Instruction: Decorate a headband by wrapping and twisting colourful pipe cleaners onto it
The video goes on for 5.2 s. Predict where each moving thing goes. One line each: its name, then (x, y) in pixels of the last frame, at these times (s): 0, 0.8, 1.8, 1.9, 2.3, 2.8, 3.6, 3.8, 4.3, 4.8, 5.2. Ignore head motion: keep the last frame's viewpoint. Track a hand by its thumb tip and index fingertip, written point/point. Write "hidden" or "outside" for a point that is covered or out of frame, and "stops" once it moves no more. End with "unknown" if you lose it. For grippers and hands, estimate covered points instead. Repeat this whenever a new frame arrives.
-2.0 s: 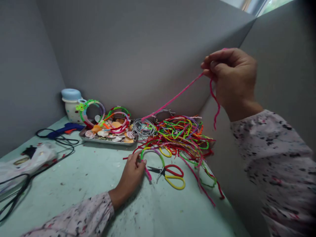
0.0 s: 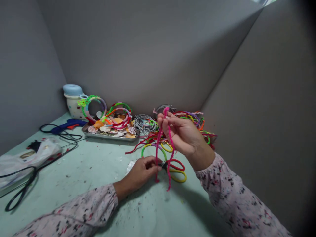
long pink pipe cleaner: (157, 145) (149, 149) (151, 152) (153, 152) (165, 172) (166, 197) (143, 203) (140, 202) (134, 202) (129, 203) (129, 205)
wavy pink pipe cleaner: (173, 149) (182, 104) hidden hidden hidden hidden hidden hidden hidden hidden hidden
left hand: (162, 167)/(161, 164) (156, 159)/(157, 168) (158, 161)/(157, 171) (159, 163)/(158, 173) (165, 179)/(158, 189) (149, 151)/(151, 154) (161, 166)/(158, 177) (159, 166)/(157, 177) (157, 166)/(155, 176) (154, 166)/(153, 175) (154, 168)/(152, 176)
right hand: (164, 120)/(166, 112) (207, 94)/(209, 94) (179, 122)/(176, 124) (167, 137)/(163, 140) (165, 156)/(160, 159) (156, 178)/(152, 186) (160, 162)/(159, 164) (161, 162)/(160, 165) (160, 163)/(158, 163) (163, 164)/(159, 163) (163, 165)/(161, 166)

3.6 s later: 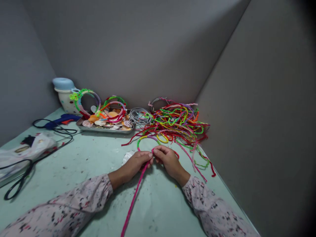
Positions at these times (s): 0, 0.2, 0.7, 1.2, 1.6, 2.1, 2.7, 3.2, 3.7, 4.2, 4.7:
long pink pipe cleaner: (138, 188) (134, 187) (129, 187) (124, 188) (124, 189) (124, 189) (121, 193) (121, 193) (120, 196) (120, 197) (122, 195)
left hand: (154, 154)/(152, 164) (153, 154)/(150, 164) (151, 154)/(149, 163) (148, 155)/(147, 163) (148, 156)/(146, 164) (150, 156)/(148, 164) (153, 157)/(150, 158) (153, 155)/(149, 157) (150, 156)/(149, 158) (152, 157)/(151, 159) (152, 154)/(150, 159)

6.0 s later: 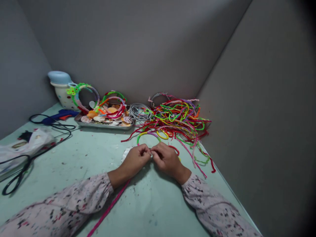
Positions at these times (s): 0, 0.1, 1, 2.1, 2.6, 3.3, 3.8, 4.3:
right hand: (154, 153)/(151, 153) (153, 154)/(151, 154) (155, 151)/(152, 151) (155, 146)/(154, 150) (156, 145)/(155, 148) (156, 144)/(156, 147) (154, 145)/(154, 149) (155, 149)/(152, 147)

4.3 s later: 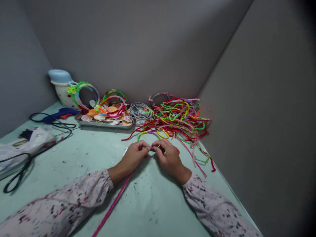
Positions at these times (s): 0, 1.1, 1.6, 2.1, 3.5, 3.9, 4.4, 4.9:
left hand: (150, 147)/(149, 151) (151, 147)/(150, 150) (152, 148)/(150, 152) (152, 148)/(150, 152) (154, 148)/(151, 153) (155, 149)/(152, 154) (154, 147)/(151, 153) (156, 150)/(154, 155)
right hand: (156, 148)/(153, 145) (154, 148)/(152, 147) (156, 149)/(155, 150) (156, 149)/(150, 146) (157, 144)/(157, 146) (158, 141)/(158, 144) (155, 145)/(154, 145) (157, 144)/(155, 147)

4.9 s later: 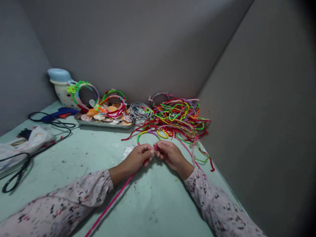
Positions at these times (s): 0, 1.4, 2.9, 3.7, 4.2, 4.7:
long pink pipe cleaner: (123, 188) (123, 189) (123, 189) (127, 184) (128, 183) (130, 180)
right hand: (157, 143)/(154, 146) (159, 142)/(158, 145) (154, 144)/(155, 148) (160, 139)/(159, 143) (161, 140)/(159, 143) (164, 137)/(165, 140)

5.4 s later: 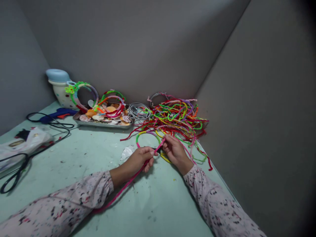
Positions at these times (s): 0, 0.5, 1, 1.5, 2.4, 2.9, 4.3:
long pink pipe cleaner: (131, 180) (131, 178) (132, 175) (138, 171) (145, 163) (146, 161) (156, 155)
right hand: (165, 135)/(166, 138) (168, 134)/(166, 135) (166, 136)/(165, 138) (163, 137)/(161, 142) (166, 135)/(165, 139) (161, 138)/(161, 144) (169, 135)/(169, 138)

